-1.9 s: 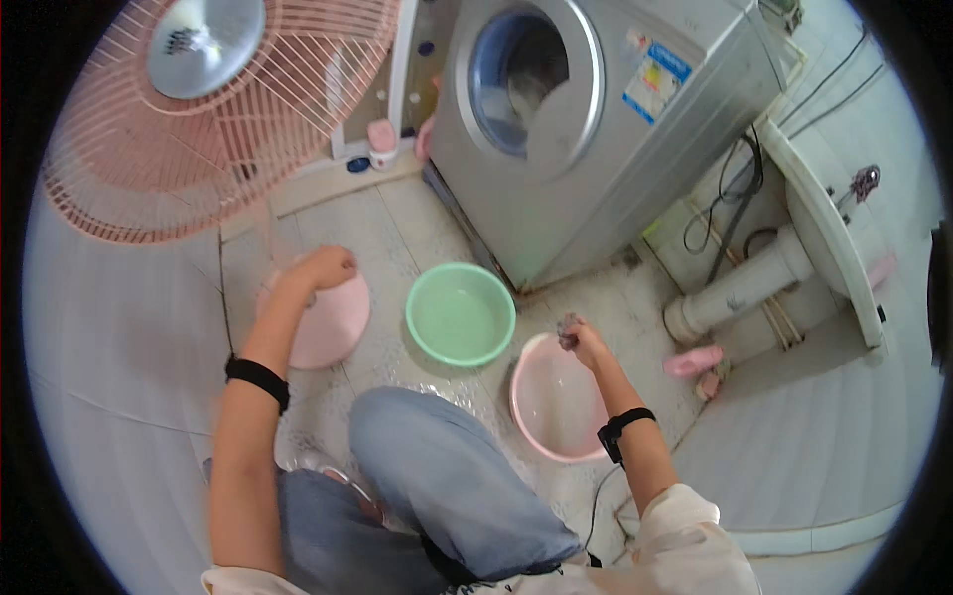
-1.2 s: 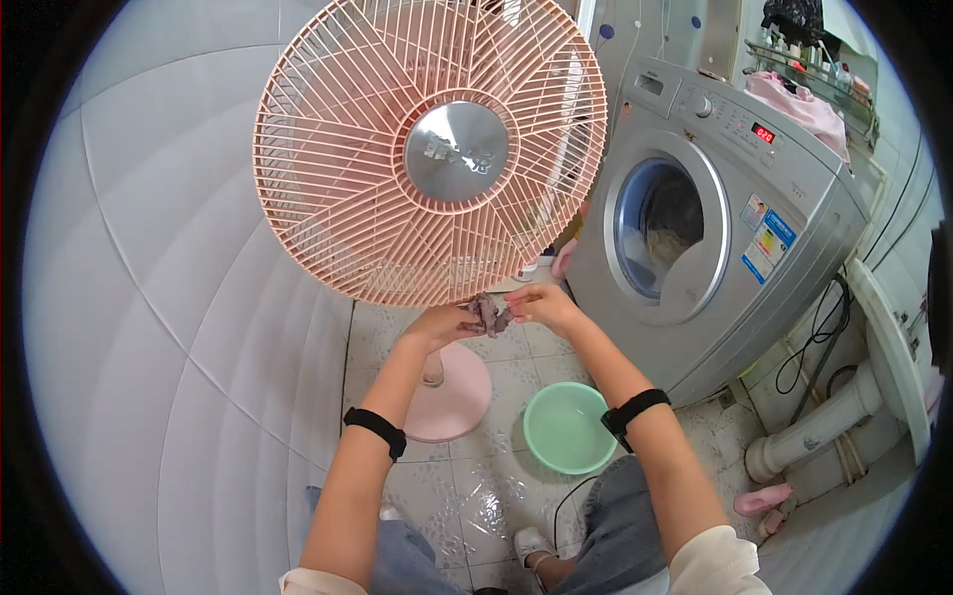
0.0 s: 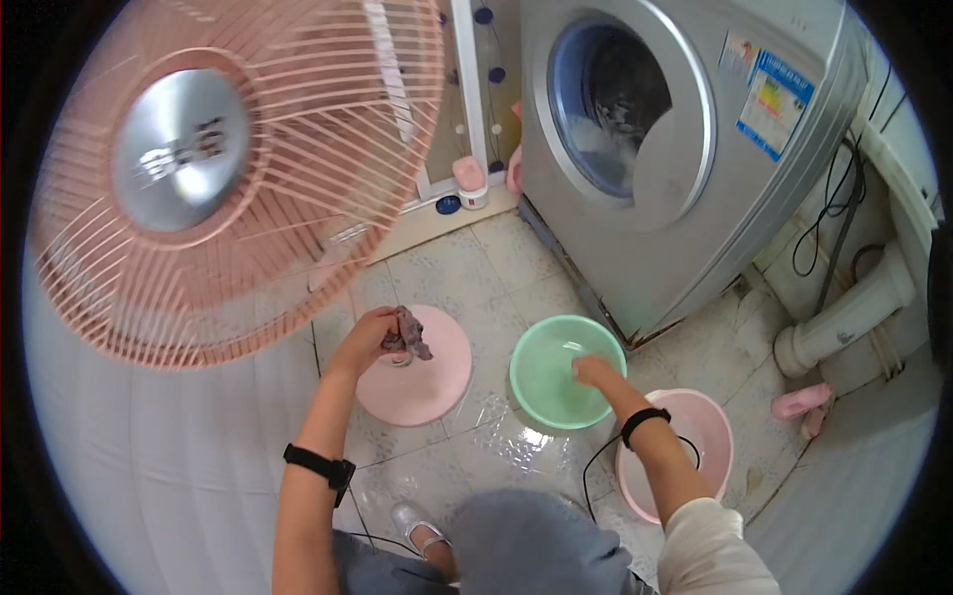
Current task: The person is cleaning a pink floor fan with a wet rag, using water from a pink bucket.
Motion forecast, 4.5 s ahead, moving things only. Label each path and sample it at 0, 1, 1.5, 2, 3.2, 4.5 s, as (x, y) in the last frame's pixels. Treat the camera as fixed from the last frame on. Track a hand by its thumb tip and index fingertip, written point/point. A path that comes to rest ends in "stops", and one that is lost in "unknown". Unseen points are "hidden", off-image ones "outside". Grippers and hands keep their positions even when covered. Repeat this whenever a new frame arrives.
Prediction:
purple-gray rag: (407, 335) (466, 320) (452, 316) (415, 350) (430, 331) (363, 364)
left hand: (393, 332)/(407, 323) (441, 331)/(455, 306) (450, 328)/(454, 288) (399, 327)/(410, 330) (418, 325)/(416, 323) (365, 295)/(379, 290)
right hand: (568, 365)/(570, 363) (535, 398)/(532, 401) (499, 330)/(497, 295) (418, 339)/(422, 323) (435, 339)/(444, 322) (368, 276)/(368, 304)

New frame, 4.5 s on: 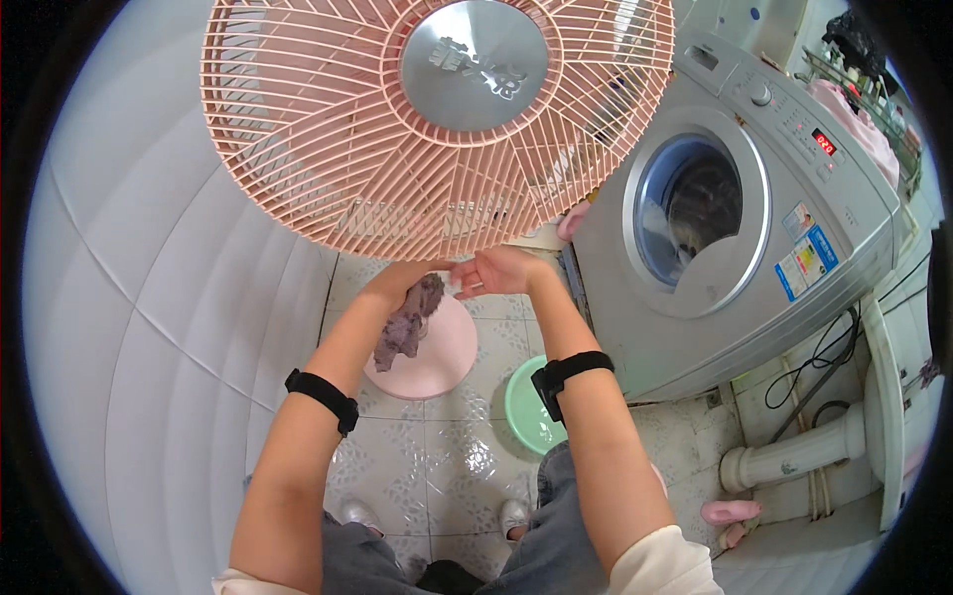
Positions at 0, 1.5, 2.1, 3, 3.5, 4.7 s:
purple-gray rag: (408, 320) (396, 325) (395, 327) (392, 354) (363, 365) (603, 203)
left hand: (443, 263)/(451, 265) (438, 288)/(437, 288) (438, 291)/(435, 290) (407, 317)/(409, 323) (385, 344)/(370, 331) (294, 209)/(305, 212)
right hand: (459, 249)/(446, 271) (486, 272)/(483, 271) (455, 284)/(455, 280) (522, 429)/(526, 419) (493, 391)/(506, 372) (631, 176)/(641, 172)

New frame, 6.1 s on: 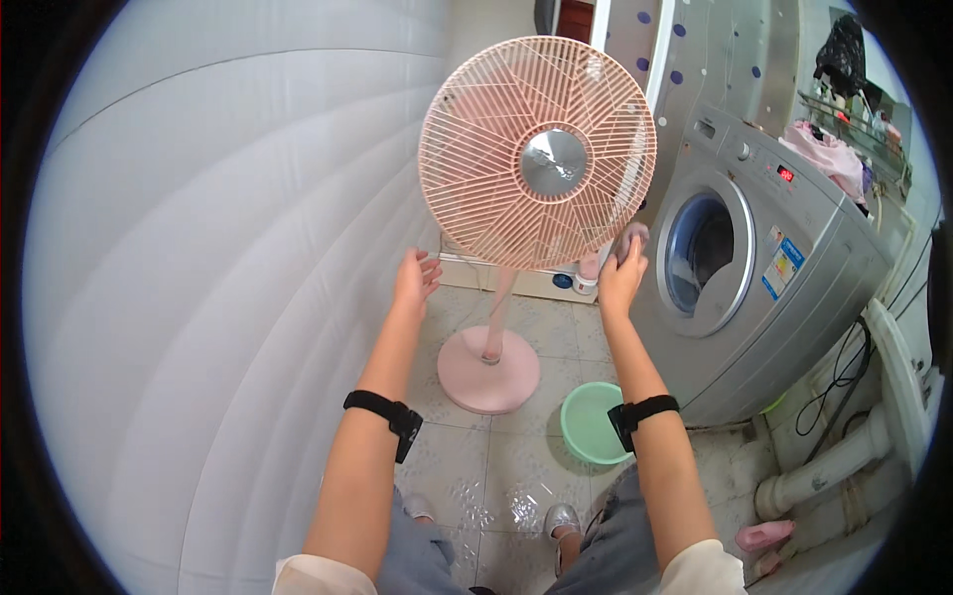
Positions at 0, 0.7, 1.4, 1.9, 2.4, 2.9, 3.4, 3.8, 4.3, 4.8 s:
purple-gray rag: (630, 241) (492, 219) (466, 258) (486, 257) (516, 229) (529, 234) (489, 212) (511, 206) (507, 206) (515, 206)
left hand: (421, 249)/(431, 255) (464, 245)/(499, 243) (468, 250)/(495, 243) (468, 247)/(495, 246) (467, 250)/(494, 248) (466, 249)/(492, 250) (467, 255)/(494, 254) (472, 258)/(503, 266) (473, 257)/(501, 269) unknown
right hand: (613, 257)/(636, 235) (493, 249)/(485, 224) (484, 269)/(481, 256) (508, 270)/(499, 255) (514, 257)/(508, 239) (532, 256)/(526, 237) (501, 239)/(492, 218) (516, 231)/(511, 208) (516, 222)/(510, 201) (521, 229)/(516, 203)

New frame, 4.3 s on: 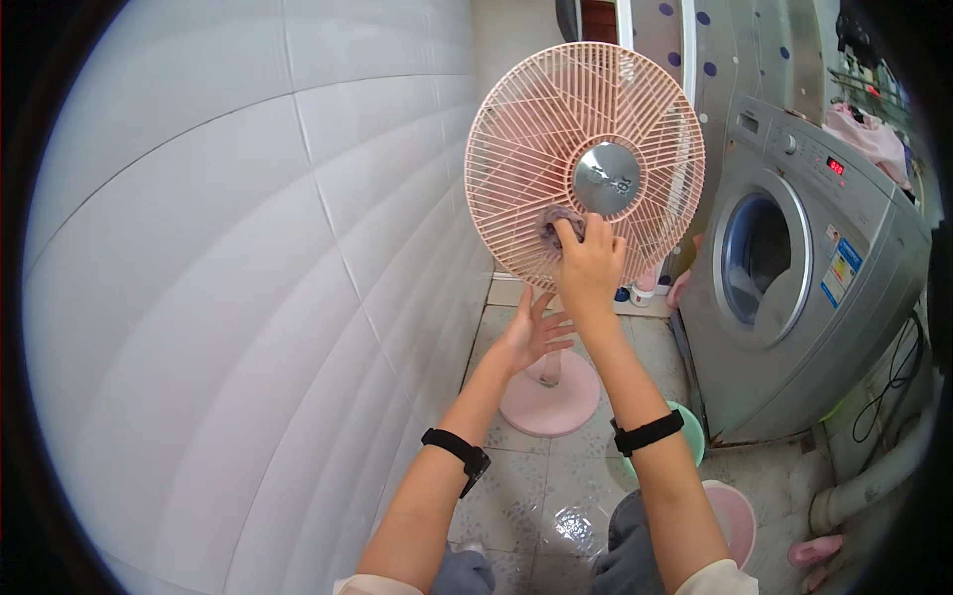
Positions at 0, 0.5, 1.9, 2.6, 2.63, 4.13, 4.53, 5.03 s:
purple-gray rag: (560, 228) (569, 227) (592, 257) (557, 256) (556, 257) (569, 228) (559, 262) (587, 246)
right hand: (571, 244)/(563, 223) (576, 251)/(570, 224) (601, 246)/(615, 225) (565, 247)/(552, 210) (565, 247)/(553, 210) (567, 243)/(551, 209) (568, 247)/(557, 210) (600, 245)/(578, 208)

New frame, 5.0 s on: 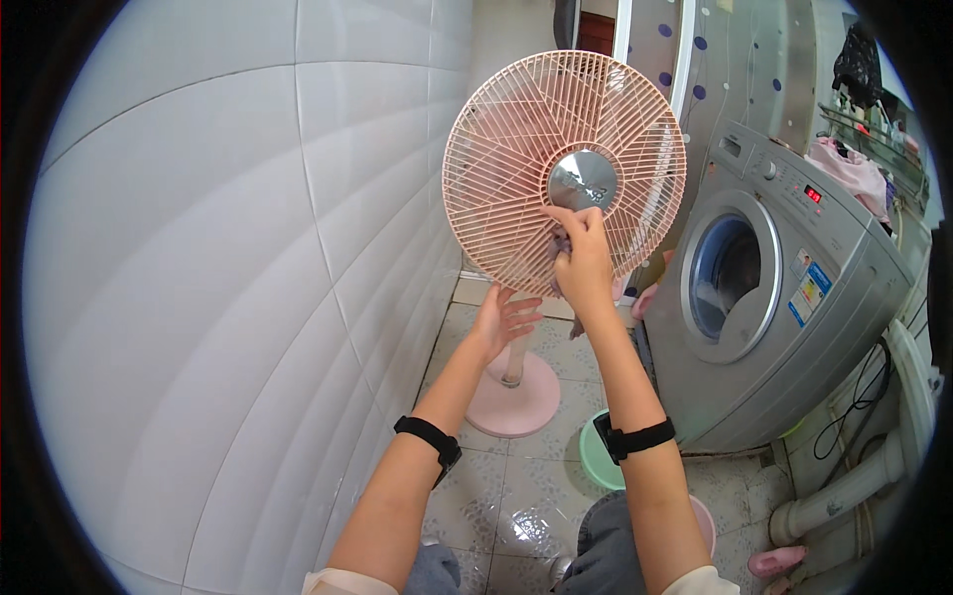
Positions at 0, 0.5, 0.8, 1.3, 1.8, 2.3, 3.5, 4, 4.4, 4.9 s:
purple-gray rag: (560, 250) (558, 230) (528, 258) (552, 276) (537, 269) (543, 262) (548, 317) (548, 325) stops
left hand: (499, 278)/(524, 285) (501, 281)/(524, 287) (502, 281)/(522, 287) (501, 280)/(526, 289) (501, 281)/(527, 291) (503, 282)/(529, 292) (514, 286)/(535, 290) (515, 288)/(536, 296) (519, 290)/(538, 300) (526, 291)/(544, 299)
right hand: (573, 249)/(555, 212) (552, 245)/(534, 213) (534, 244)/(529, 212) (559, 247)/(552, 213) (546, 252)/(530, 213) (553, 246)/(541, 221) (527, 229)/(531, 222) (525, 224)/(529, 217) (524, 213)/(529, 211) (544, 215)/(549, 214)

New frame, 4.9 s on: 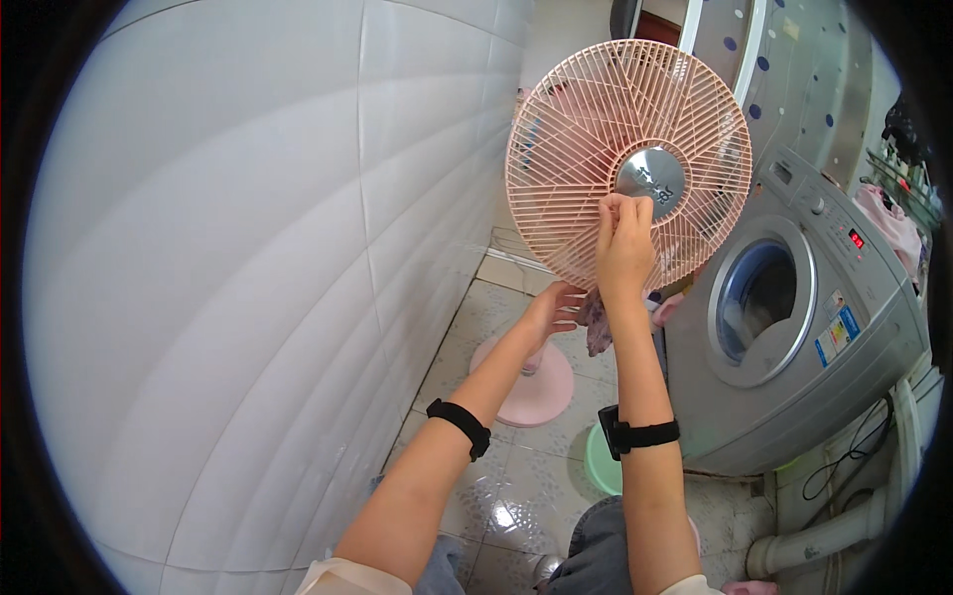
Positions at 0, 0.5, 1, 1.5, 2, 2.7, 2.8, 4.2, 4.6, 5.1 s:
purple-gray rag: (596, 321) (594, 326) (578, 313) (577, 313) (588, 360) (638, 497) (637, 498) (571, 354) (603, 329) (617, 360)
left hand: (568, 281)/(582, 292) (568, 283)/(583, 294) (560, 279)/(576, 290) (560, 283)/(573, 290) (550, 278)/(568, 286) (518, 321)/(527, 328) (520, 324)/(529, 331) (565, 339)/(565, 330) (570, 335)/(580, 331) (551, 330)/(555, 332)
right hand: (605, 206)/(610, 206) (596, 206)/(606, 201) (607, 196)/(611, 198) (577, 213)/(582, 211) (607, 255)/(591, 257) (610, 470)/(611, 455) (607, 474)/(608, 458) (583, 325)/(569, 335) (613, 312)/(622, 307) (630, 329)/(616, 352)

